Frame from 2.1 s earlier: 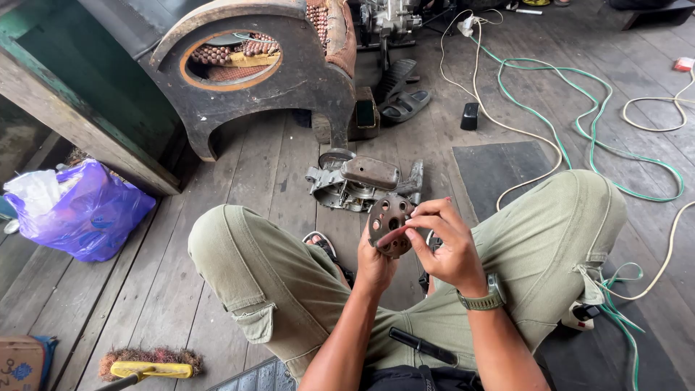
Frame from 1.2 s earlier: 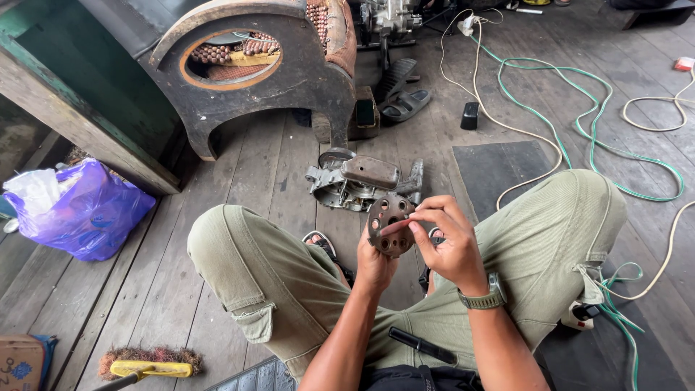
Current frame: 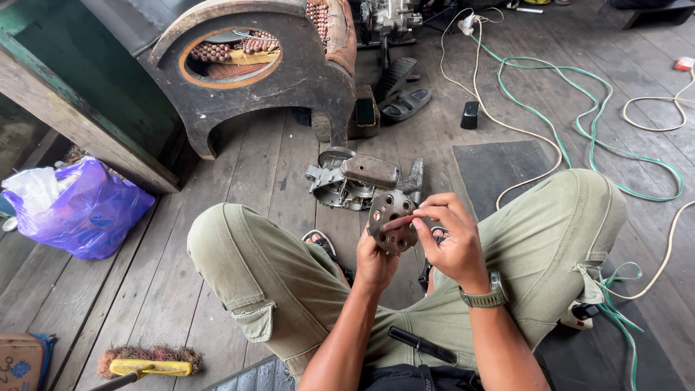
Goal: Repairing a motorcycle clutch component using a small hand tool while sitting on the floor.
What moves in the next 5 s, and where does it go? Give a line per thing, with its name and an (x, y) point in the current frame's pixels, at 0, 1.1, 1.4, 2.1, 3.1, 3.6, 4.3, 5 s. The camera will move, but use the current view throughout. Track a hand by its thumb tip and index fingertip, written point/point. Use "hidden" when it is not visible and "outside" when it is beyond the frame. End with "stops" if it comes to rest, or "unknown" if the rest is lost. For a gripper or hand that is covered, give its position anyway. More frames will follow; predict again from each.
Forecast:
small reddish-brown abrasive stick: (399, 223) (400, 221) (400, 220) (400, 220) (401, 219) (402, 215) (405, 212) (407, 209)
left hand: (388, 225)/(387, 219) (382, 224)/(388, 218) (378, 225)/(383, 218) (380, 221)/(382, 217) (375, 221)/(383, 207) stops

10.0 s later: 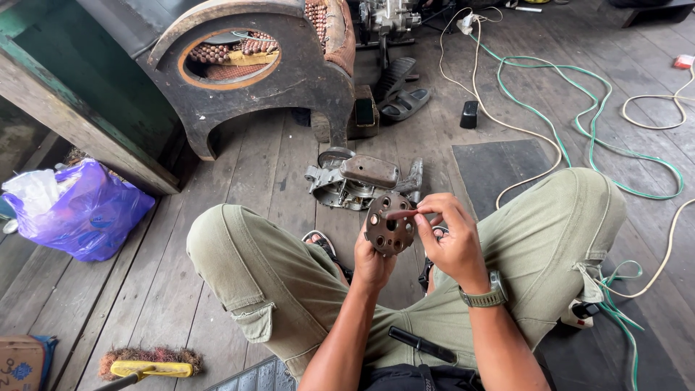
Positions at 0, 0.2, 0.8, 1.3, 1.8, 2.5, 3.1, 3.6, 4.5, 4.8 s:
left hand: (385, 227)/(383, 206) (387, 225)/(385, 203) (386, 228)/(386, 207) (387, 224)/(388, 202) (387, 229)/(388, 208) (387, 224)/(394, 202) (386, 228)/(391, 208) stops

